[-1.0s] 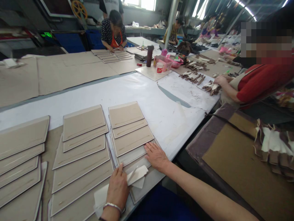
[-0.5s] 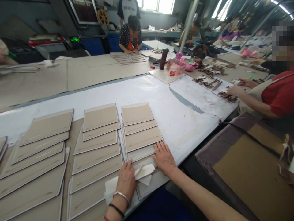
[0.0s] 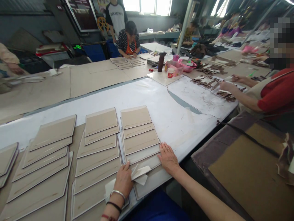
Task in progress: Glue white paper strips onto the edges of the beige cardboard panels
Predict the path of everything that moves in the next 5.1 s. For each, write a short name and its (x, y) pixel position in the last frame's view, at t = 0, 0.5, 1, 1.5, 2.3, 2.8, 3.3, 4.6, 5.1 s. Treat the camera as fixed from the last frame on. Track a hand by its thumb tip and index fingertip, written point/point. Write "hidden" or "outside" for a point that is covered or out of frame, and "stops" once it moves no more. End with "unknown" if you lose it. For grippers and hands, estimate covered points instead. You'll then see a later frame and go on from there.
bunch of white paper strips: (137, 174) (134, 170) (131, 167) (128, 162) (138, 159) (133, 124) (129, 95) hidden hidden
left hand: (129, 177)/(134, 176) (147, 174)/(144, 179) (139, 168)/(143, 171) (134, 162)/(138, 166) unknown
right hand: (159, 154)/(159, 145) (138, 174)/(138, 173) (137, 164)/(143, 168) (141, 156)/(142, 163) (147, 149)/(147, 157) unknown

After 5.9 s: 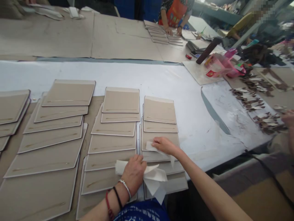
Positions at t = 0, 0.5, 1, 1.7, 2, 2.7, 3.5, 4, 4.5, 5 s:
bunch of white paper strips: (149, 174) (150, 170) (150, 170) (151, 170) (150, 167) (147, 169) (147, 168) (148, 167) (145, 151) (151, 167)
white paper strip: (161, 150) (159, 147) (159, 146) (159, 146) (160, 147) (167, 146) (167, 144) stops
left hand: (142, 166)/(145, 168) (144, 162)/(146, 163) (143, 162)/(145, 163) (143, 162)/(145, 164) (143, 158)/(144, 159) (142, 158)/(142, 160) (141, 158)/(142, 160) (141, 159)/(143, 159) (152, 159)/(151, 167) (152, 178)/(152, 167)
right hand: (153, 144)/(157, 148) (150, 142)/(152, 146) (149, 142)/(150, 144) (149, 142)/(150, 143) (150, 144)/(152, 144) (174, 144)/(175, 143) (173, 144)/(175, 143) (165, 159)/(168, 147) (169, 162)/(166, 154) (150, 175)/(147, 170)

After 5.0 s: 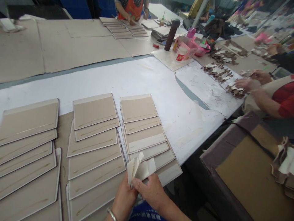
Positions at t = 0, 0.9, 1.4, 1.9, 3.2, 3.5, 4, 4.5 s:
bunch of white paper strips: (137, 169) (130, 159) (124, 151) (122, 149) (136, 144) stops
white paper strip: hidden (142, 154) (140, 136) (133, 146) (135, 122) (136, 123) (133, 122) (139, 121)
left hand: (140, 179)/(141, 167) (137, 160)/(138, 160) (136, 156)/(136, 152) (130, 148)/(132, 148) (131, 141)/(133, 142) stops
right hand: (134, 178)/(133, 174) (147, 150)/(144, 152) (142, 138)/(146, 140) (136, 142)/(141, 146) (135, 125)/(138, 128) (134, 125)/(137, 126) (144, 125)/(146, 123) (155, 120)/(158, 121)

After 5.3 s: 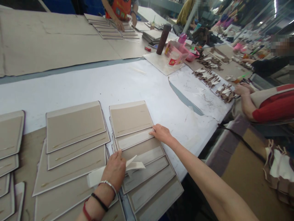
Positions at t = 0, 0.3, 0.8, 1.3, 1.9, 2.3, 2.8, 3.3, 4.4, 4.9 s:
bunch of white paper strips: (130, 167) (129, 167) (130, 165) (129, 166) (122, 157) (131, 165) (130, 163) (116, 164) (110, 163) (103, 158)
white paper strip: hidden hidden hidden hidden hidden hidden hidden (138, 161) (129, 160) (125, 155)
left hand: (120, 163)/(123, 162) (120, 163)/(124, 162) (118, 163)/(123, 161) (119, 163)/(123, 161) (127, 164)/(129, 169) (145, 171)/(145, 176) (140, 165)/(138, 160) (130, 161)/(133, 172) (120, 160)/(122, 155) (115, 157)/(117, 152)
right hand: (150, 133)/(153, 131) (150, 133)/(153, 132) (154, 129)/(158, 129) (157, 133)/(154, 128) (145, 155)/(142, 150) (140, 160)/(143, 167) (136, 161)/(138, 161) (139, 157)/(138, 161) (133, 162)/(133, 158) (132, 159)/(127, 150)

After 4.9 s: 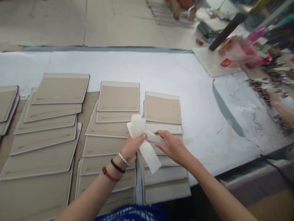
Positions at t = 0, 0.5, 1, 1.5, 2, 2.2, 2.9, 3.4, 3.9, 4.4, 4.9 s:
bunch of white paper strips: (139, 132) (138, 131) (136, 132) (133, 132) (153, 136) (153, 136) (154, 132) stops
white paper strip: (155, 138) (153, 139) (153, 138) (157, 127) (159, 117) (161, 117) stops
left hand: (151, 136)/(149, 132) (149, 138)/(147, 134) (148, 137)/(147, 134) (143, 135)/(144, 136) (149, 131)/(149, 133) (150, 131)/(149, 132) (148, 128)/(148, 130) stops
right hand: (159, 144)/(156, 135) (164, 146)/(157, 135) (166, 147)/(158, 135) (164, 128)/(163, 132) (157, 117)/(163, 121) (158, 115)/(163, 119) (167, 118)/(170, 119) (176, 119)/(177, 119) stops

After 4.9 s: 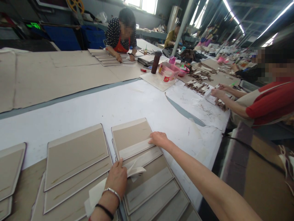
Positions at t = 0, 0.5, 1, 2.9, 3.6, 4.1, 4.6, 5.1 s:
bunch of white paper strips: (130, 170) (130, 169) (131, 170) outside outside hidden hidden hidden
left hand: (122, 172)/(124, 172) (121, 173)/(125, 173) (123, 172)/(125, 171) outside outside unknown
right hand: (150, 142)/(152, 140) (139, 164)/(138, 149) (148, 156)/(149, 143) (120, 170)/(119, 163) outside unknown

